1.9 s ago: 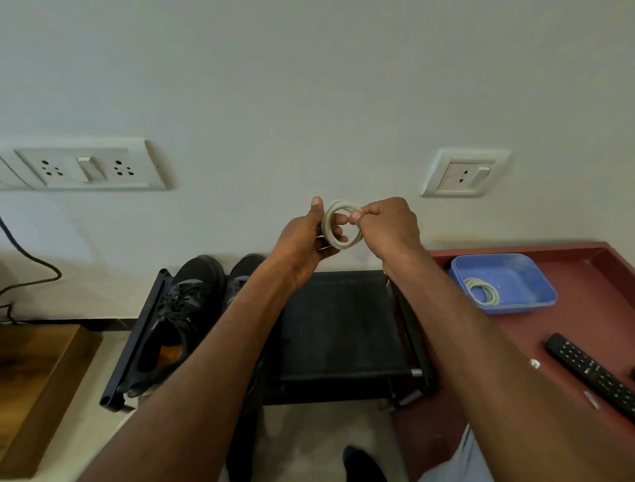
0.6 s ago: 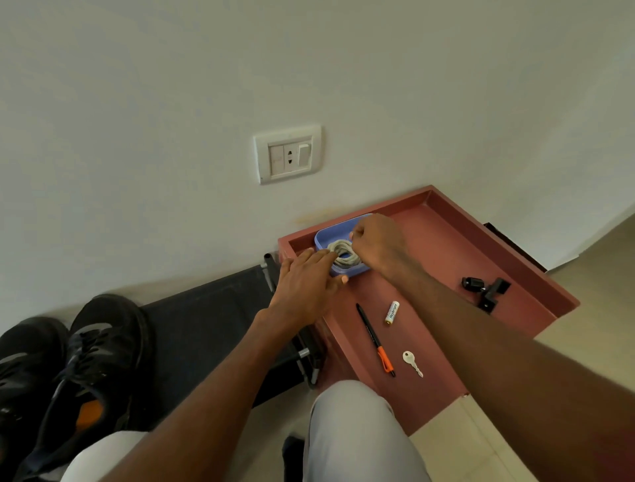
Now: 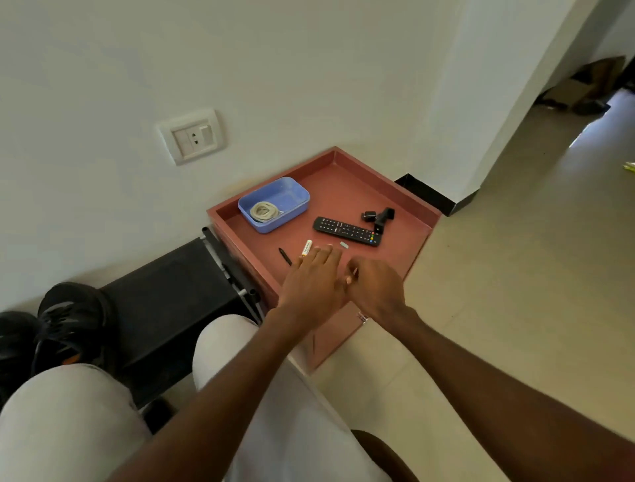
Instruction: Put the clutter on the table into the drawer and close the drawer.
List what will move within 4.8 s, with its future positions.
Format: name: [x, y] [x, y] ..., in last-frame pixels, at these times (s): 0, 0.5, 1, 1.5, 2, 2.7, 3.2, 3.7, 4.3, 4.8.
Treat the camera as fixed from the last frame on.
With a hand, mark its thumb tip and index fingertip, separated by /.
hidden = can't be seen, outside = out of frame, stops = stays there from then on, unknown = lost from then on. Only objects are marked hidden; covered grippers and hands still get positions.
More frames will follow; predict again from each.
red drawer: [339, 333] [368, 311] [388, 305] [396, 307] [400, 311] stops
silver key: [324, 279] [324, 279] [324, 279] [324, 279] [324, 279] [346, 289] [361, 295] [354, 320] [345, 349] [345, 349]
black and orange pen: [286, 257] [286, 257] [286, 257] [286, 257] [286, 257] [286, 257] [286, 257] [286, 257] [286, 257] [314, 275]
left hand: [347, 276]/[342, 248] [347, 317]/[355, 283] [367, 321]/[357, 284] [405, 380]/[403, 341] [365, 324]/[363, 290] [305, 288]/[288, 277] [315, 286]/[302, 264] [313, 288]/[304, 270] [300, 276]/[271, 259] [302, 272]/[278, 258]
right hand: [351, 283]/[352, 284] [379, 327]/[371, 294] [402, 328]/[398, 300] [425, 353]/[402, 315] [391, 315]/[383, 299] [331, 291]/[335, 282] [362, 300]/[363, 301] [353, 334]/[360, 328] [317, 271]/[307, 262] [326, 285]/[323, 284]

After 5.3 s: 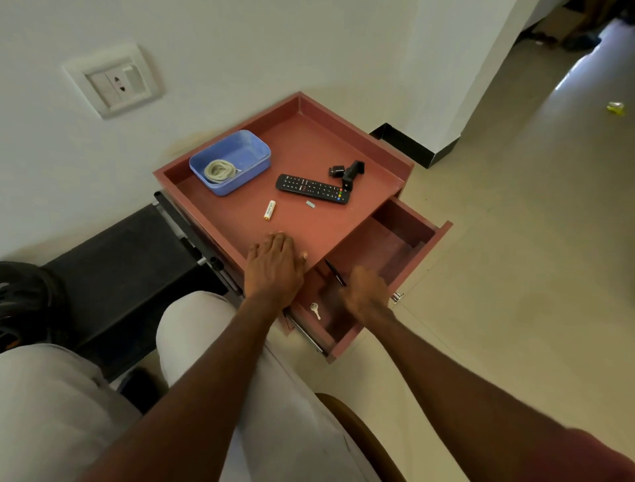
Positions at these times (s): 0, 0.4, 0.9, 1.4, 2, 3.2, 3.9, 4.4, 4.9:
black and orange pen: [340, 279] [324, 292] [330, 300] stops
white AA battery: [270, 210] [270, 210] [270, 210] [270, 210] [335, 244] [349, 291] stops
black remote control: [313, 189] [313, 189] [313, 189] [313, 189] [313, 189] [313, 189] [313, 177] [364, 244] [353, 261]
left hand: [301, 254]/[285, 240] [296, 253]/[286, 241] [293, 254]/[283, 236] [283, 254]/[253, 225] [295, 255]/[286, 226] [292, 244]/[283, 218] [291, 251]/[280, 229] [311, 254]/[299, 226] [318, 263]/[307, 225]
right hand: [345, 289]/[351, 286] [335, 289]/[340, 279] [344, 258]/[343, 257] [293, 226]/[267, 196] [336, 246]/[333, 241] [357, 226]/[357, 217] [320, 197]/[327, 174] [373, 261]/[364, 238] [359, 266]/[363, 255]

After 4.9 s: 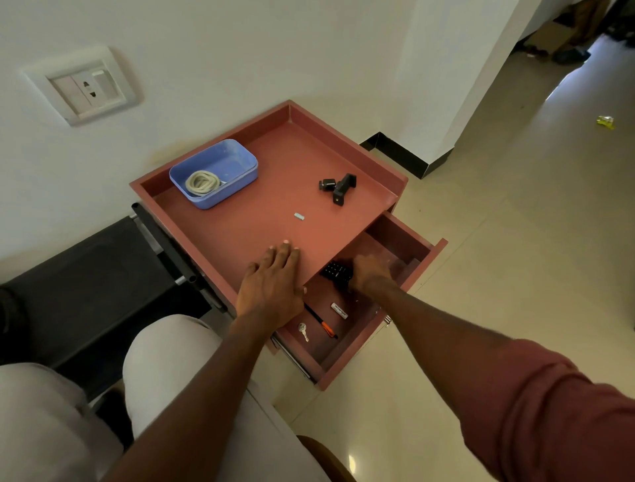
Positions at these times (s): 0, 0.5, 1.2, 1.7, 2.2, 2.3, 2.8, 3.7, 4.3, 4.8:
small pale gray piece: [300, 216] [300, 216] [297, 213] [322, 233] [339, 254] [343, 259] [359, 276] stops
black phone holder clamp: [339, 187] [339, 187] [339, 187] [339, 187] [339, 187] [339, 187] [339, 187] [365, 217] [366, 250] [376, 264]
left hand: [305, 284]/[294, 243] [301, 280]/[291, 246] [295, 278]/[283, 268] [296, 280]/[284, 262] [325, 266]/[309, 228] [324, 265]/[310, 229] [323, 265]/[309, 230] [323, 266]/[309, 230] [324, 266]/[309, 230] [342, 274]/[311, 232]
right hand: [350, 284]/[354, 272] [362, 269]/[365, 264] [303, 214]/[304, 214] [324, 233]/[326, 241] [357, 276]/[361, 275] [358, 273]/[360, 273] [373, 257]/[374, 256] [353, 231]/[368, 210] [368, 266]/[376, 247] [387, 258]/[387, 232]

